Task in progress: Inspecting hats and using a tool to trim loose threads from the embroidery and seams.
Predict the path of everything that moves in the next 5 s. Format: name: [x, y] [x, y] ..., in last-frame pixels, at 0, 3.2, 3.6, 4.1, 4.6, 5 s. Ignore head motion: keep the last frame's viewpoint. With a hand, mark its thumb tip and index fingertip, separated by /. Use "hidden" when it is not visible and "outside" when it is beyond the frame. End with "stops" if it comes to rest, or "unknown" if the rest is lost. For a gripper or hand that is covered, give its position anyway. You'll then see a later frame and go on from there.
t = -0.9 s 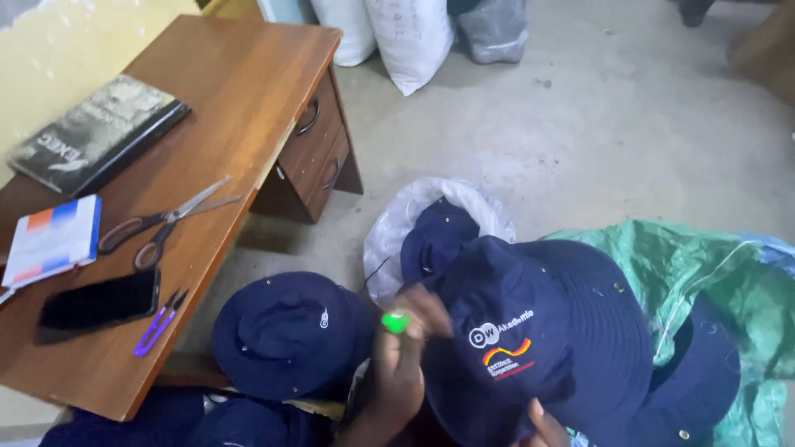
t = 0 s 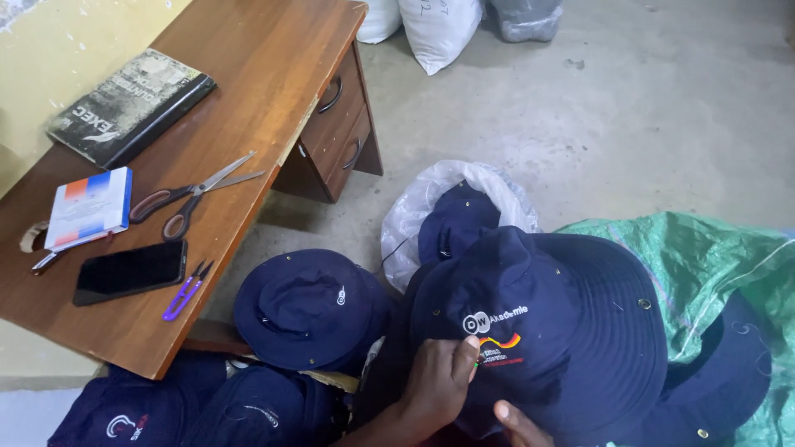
green lighter: hidden [457, 317] [448, 362] [316, 328] [307, 316] [131, 307]
navy bucket hat with logos: [522, 329] [518, 319] [473, 311] [294, 308] [299, 312] [309, 311]
left hand: [473, 338]/[471, 381] [491, 332]/[453, 295] [446, 346]/[444, 354] [317, 333]/[314, 322] [311, 325]/[309, 321] [149, 308]/[119, 295]

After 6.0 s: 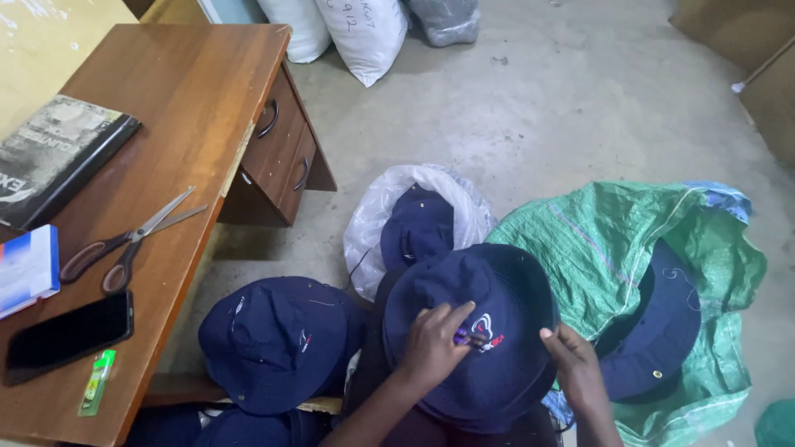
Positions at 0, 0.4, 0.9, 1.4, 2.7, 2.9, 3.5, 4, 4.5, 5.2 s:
purple thread snips: [470, 337] [401, 300] [403, 332] [406, 383] [447, 336] [446, 334] stops
navy bucket hat with logos: [470, 329] [447, 317] [463, 328] hidden [486, 308] stops
left hand: [478, 337]/[468, 305] [426, 288]/[418, 296] [468, 349]/[456, 357] [435, 372]/[446, 364] [465, 347]/[470, 322] [463, 345]/[470, 321] [465, 345]/[472, 322] [466, 344]/[473, 323] [468, 340]/[473, 320] [468, 336]/[479, 324]
right hand: [544, 331]/[554, 344] [489, 345]/[491, 325] [492, 359]/[488, 347] unknown

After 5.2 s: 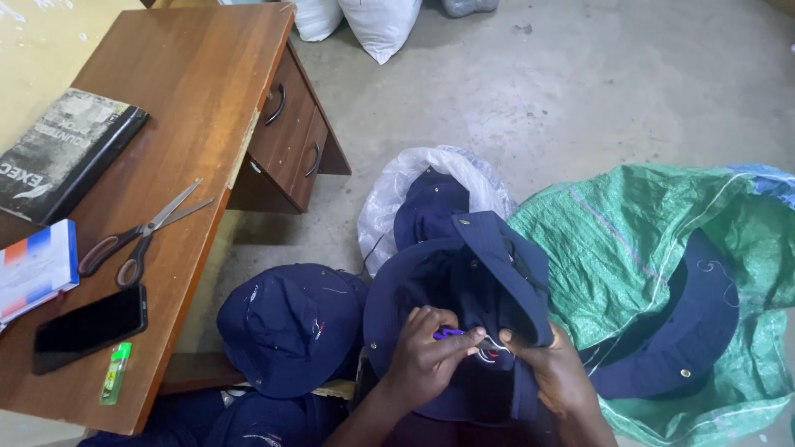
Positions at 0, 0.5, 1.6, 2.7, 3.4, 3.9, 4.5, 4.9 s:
purple thread snips: [453, 334] [452, 332] [440, 338] [444, 338] [446, 335] [448, 340] [372, 325] [424, 425]
navy bucket hat with logos: [497, 310] [499, 313] [493, 311] [495, 314] [498, 317] [496, 314] [461, 299] [465, 334]
left hand: [473, 343]/[483, 332] [471, 338]/[480, 325] [463, 355]/[469, 326] [467, 353]/[473, 327] [470, 344]/[474, 326] [460, 339]/[468, 318] [363, 346]/[413, 273] [454, 445]/outside
right hand: [500, 335]/[499, 315] [504, 333]/[502, 318] [515, 322]/[498, 311] [510, 329]/[496, 319] [513, 335]/[505, 329] [512, 338]/[506, 327] [435, 375]/[419, 358] [609, 322]/[518, 313]

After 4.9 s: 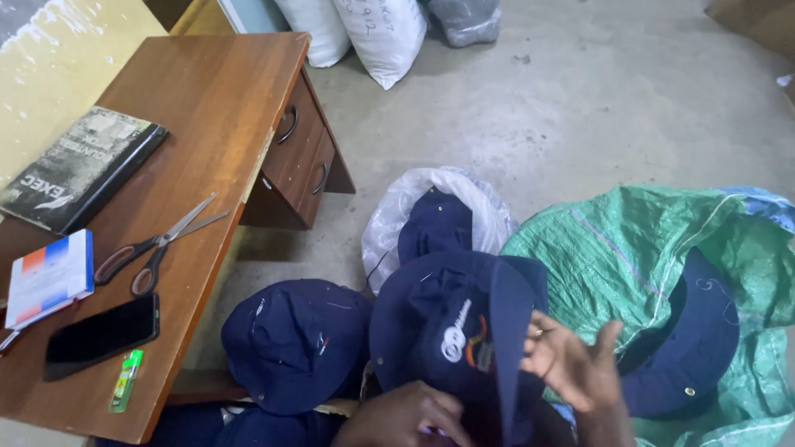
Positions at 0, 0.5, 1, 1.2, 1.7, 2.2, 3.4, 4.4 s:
purple thread snips: [432, 430] [460, 426] [422, 369] [444, 349] [442, 344] [445, 346] [447, 351] [448, 351]
navy bucket hat with logos: [472, 341] [516, 354] [492, 325] [483, 314] [493, 312] [500, 309] stops
left hand: outside outside [453, 372]/[470, 349] [470, 357]/[464, 313] [468, 360]/[470, 331] [465, 359]/[470, 333] [469, 360]/[473, 339] [468, 360]/[475, 339]
right hand: [610, 331]/[522, 322] [560, 387]/[555, 354] unknown

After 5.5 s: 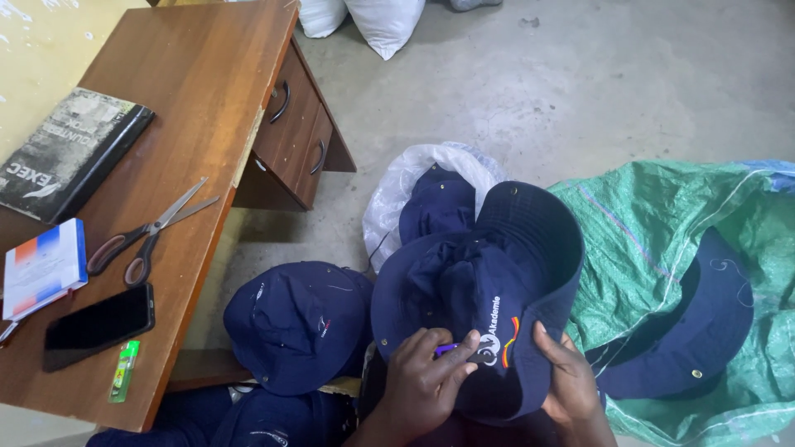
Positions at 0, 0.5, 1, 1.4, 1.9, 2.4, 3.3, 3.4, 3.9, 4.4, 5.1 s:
navy bucket hat with logos: [507, 302] [507, 301] [512, 304] [513, 303] [514, 303] [515, 302] [523, 301] [522, 301] [520, 301] [515, 304] [511, 307]
right hand: [534, 325]/[512, 314] [532, 324]/[510, 311] [537, 328]/[516, 315] [537, 329]/[518, 312] [538, 331]/[516, 317] [539, 332]/[519, 315] [545, 338]/[521, 316] [545, 339]/[522, 315] [543, 334]/[528, 316] [538, 335]/[518, 313] [537, 338]/[515, 319]

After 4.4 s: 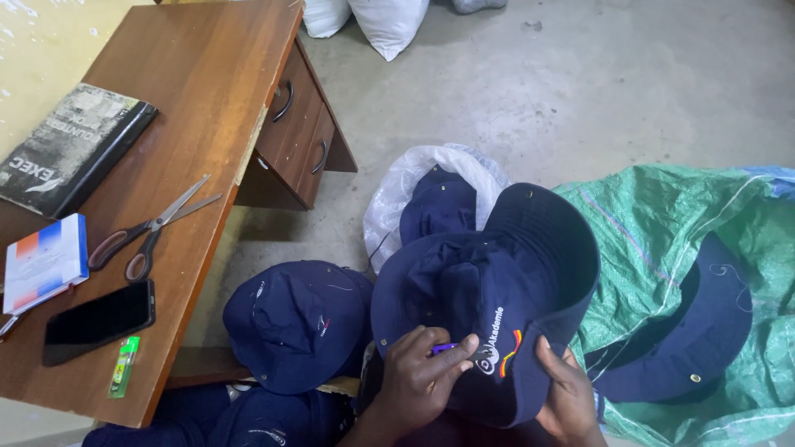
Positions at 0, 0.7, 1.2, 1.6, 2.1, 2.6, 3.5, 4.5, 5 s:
purple thread snips: [446, 348] [439, 344] [447, 344] [447, 344] [449, 347] [441, 344] [450, 347] [454, 351] [461, 354]
right hand: [537, 337]/[517, 315] [536, 340]/[515, 321] [540, 341]/[525, 337] [538, 341]/[527, 333] [538, 339]/[523, 330] [542, 346]/[538, 318] [544, 317]/[513, 308] [547, 321]/[526, 319] [545, 320]/[515, 316]

